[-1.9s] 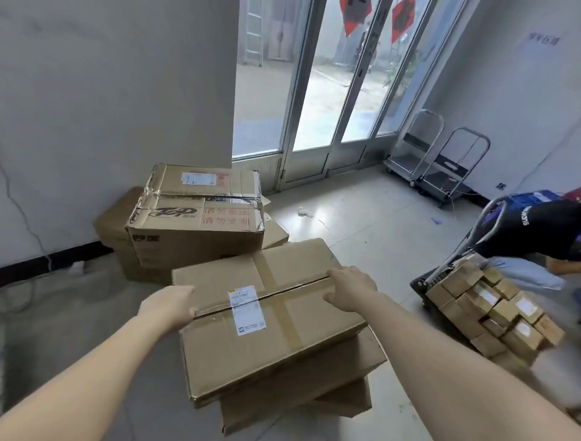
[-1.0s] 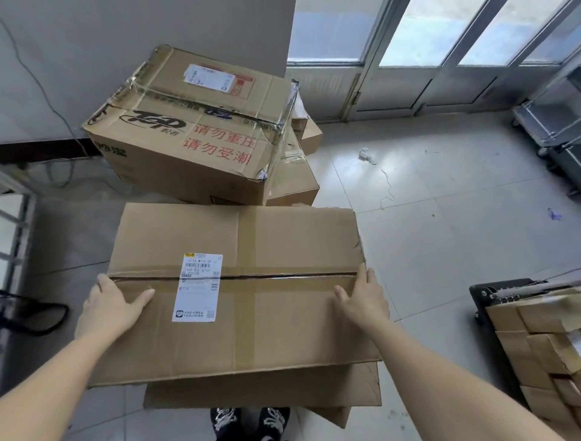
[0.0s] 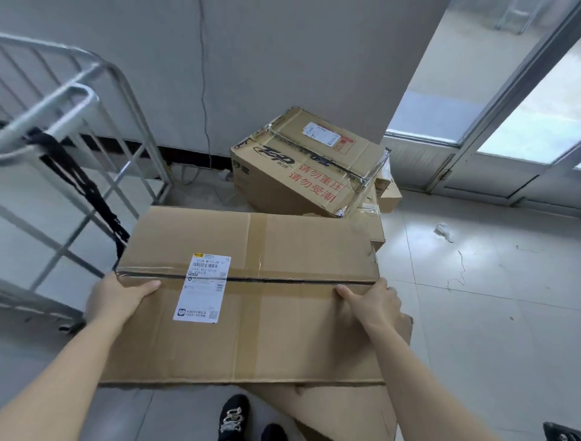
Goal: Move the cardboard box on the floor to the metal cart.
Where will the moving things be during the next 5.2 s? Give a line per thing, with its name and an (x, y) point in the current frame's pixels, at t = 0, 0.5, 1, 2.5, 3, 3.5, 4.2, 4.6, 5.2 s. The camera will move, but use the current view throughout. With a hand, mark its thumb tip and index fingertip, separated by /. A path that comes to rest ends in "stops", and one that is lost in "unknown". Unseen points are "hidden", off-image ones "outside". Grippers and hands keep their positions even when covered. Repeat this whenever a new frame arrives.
flat cardboard box with brown tape and yellow-marked label: (251, 286) (107, 269) outside outside outside outside (57, 183) (80, 199) (111, 204)
left hand: (161, 282)/(134, 278) outside outside outside outside outside outside (2, 159)/(3, 163) (33, 181)/(38, 175)
right hand: (340, 284)/(379, 286) (203, 217)/(260, 206) outside/(8, 134) outside outside outside (57, 160)/(84, 163) (86, 179)/(108, 181) (113, 190)/(133, 188)

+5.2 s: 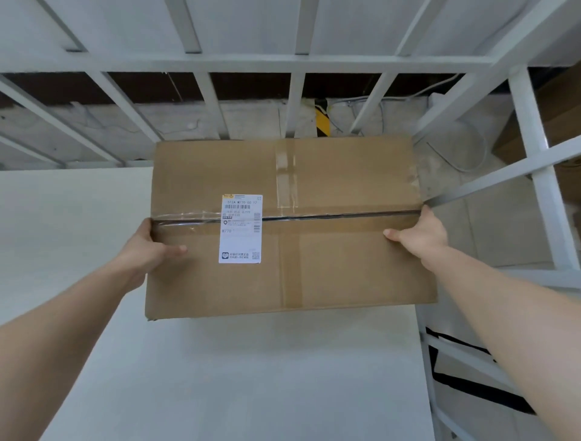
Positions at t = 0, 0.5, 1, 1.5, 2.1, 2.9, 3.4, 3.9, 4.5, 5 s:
left hand: (186, 253)/(172, 226) (209, 289)/(176, 220) (220, 300)/(207, 232) (210, 347)/(203, 323) unknown
right hand: (382, 230)/(417, 211) (353, 275)/(383, 217) (358, 294)/(356, 229) (367, 313)/(380, 281) unknown

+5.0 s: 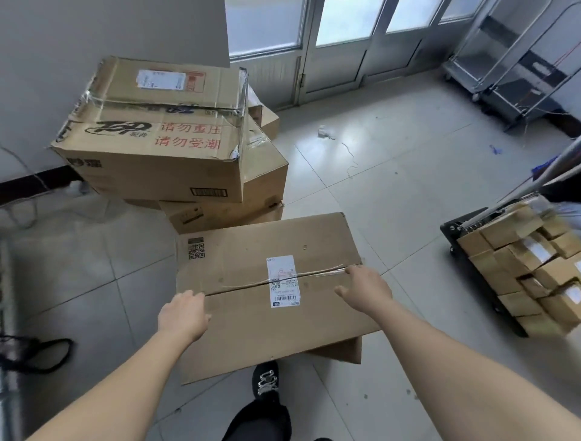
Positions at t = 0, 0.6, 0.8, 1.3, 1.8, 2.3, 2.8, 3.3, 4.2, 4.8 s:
cardboard box with large QR code and red-stamped label: (272, 289) (274, 290) (275, 290) (264, 302) (168, 368) outside hidden hidden hidden hidden
left hand: (211, 310)/(201, 302) (220, 314)/(168, 300) (219, 312)/(168, 304) (199, 346)/(136, 359) outside unknown
right hand: (336, 284)/(346, 268) (337, 274)/(364, 256) (335, 274)/(364, 256) (327, 265)/(348, 247) (247, 271)/(271, 234) outside unknown

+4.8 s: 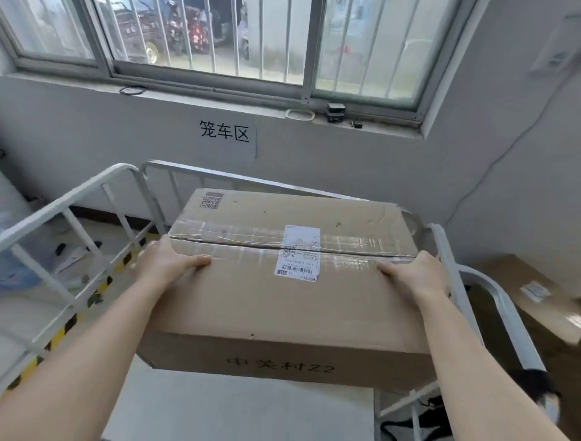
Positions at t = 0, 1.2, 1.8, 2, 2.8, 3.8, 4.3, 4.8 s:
cardboard box with large QR code and red-stamped label: (292, 273) (312, 301) stops
left hand: (214, 253)/(186, 244) (270, 292)/(251, 283) (276, 296)/(259, 285) (275, 295)/(257, 284) (271, 331)/(284, 304) (317, 330)/(320, 329) (545, 368)/(546, 347) outside
right hand: (375, 259)/(411, 263) (360, 308)/(383, 310) (359, 312)/(381, 310) (361, 312)/(383, 308) (336, 348)/(337, 320) (389, 375)/(398, 370) outside outside

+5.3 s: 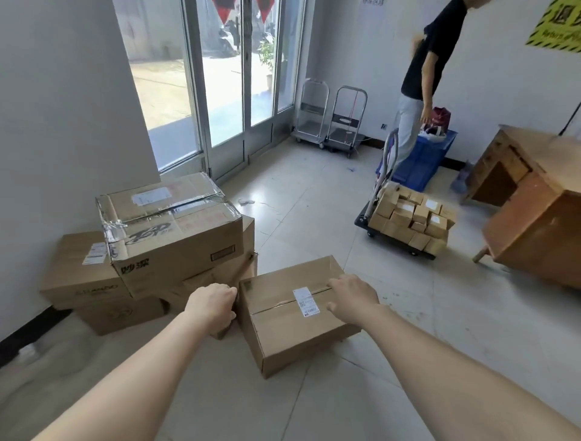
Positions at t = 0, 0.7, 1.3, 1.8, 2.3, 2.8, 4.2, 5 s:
creased cardboard box with small QR code: (298, 307) (298, 307) (298, 307) (299, 307) (301, 301) (279, 322) hidden hidden
left hand: (233, 309)/(229, 297) (276, 296)/(268, 291) (274, 314)/(262, 316) (270, 316)/(252, 330) (269, 313)/(253, 332) (256, 370)/(242, 410) unknown
right hand: (327, 300)/(329, 286) (347, 269)/(348, 263) (344, 281)/(348, 277) (341, 291)/(354, 284) (338, 267)/(347, 261) (305, 258)/(311, 248) outside unknown

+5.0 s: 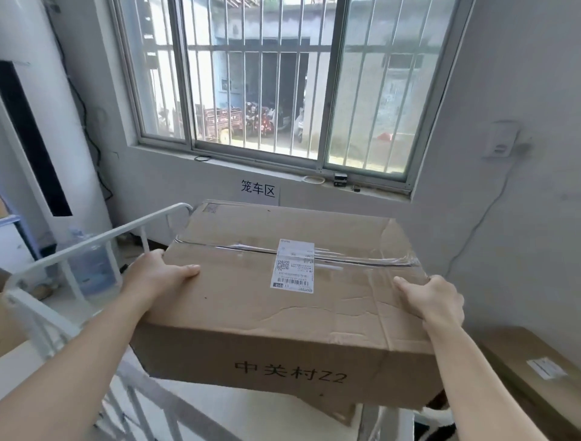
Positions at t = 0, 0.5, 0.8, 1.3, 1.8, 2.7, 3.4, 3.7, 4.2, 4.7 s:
creased cardboard box with small QR code: (290, 291) (284, 275) (280, 281) (289, 296) (305, 295) stops
left hand: (202, 266)/(180, 267) (226, 255)/(212, 255) (237, 259)/(225, 258) (250, 278)/(242, 279) (264, 291)/(257, 283) (262, 296)/(253, 286) (265, 322)/(276, 297) (263, 320)/(274, 299) (284, 314)/(288, 305) (377, 325)/(388, 310)
right hand: (397, 276)/(427, 285) (359, 269)/(381, 282) (346, 289)/(370, 302) (347, 316)/(365, 323) (353, 325)/(371, 326) (356, 324)/(375, 323) (312, 340)/(329, 317) (313, 339)/(327, 321) (320, 349)/(335, 341) (437, 398)/(455, 390)

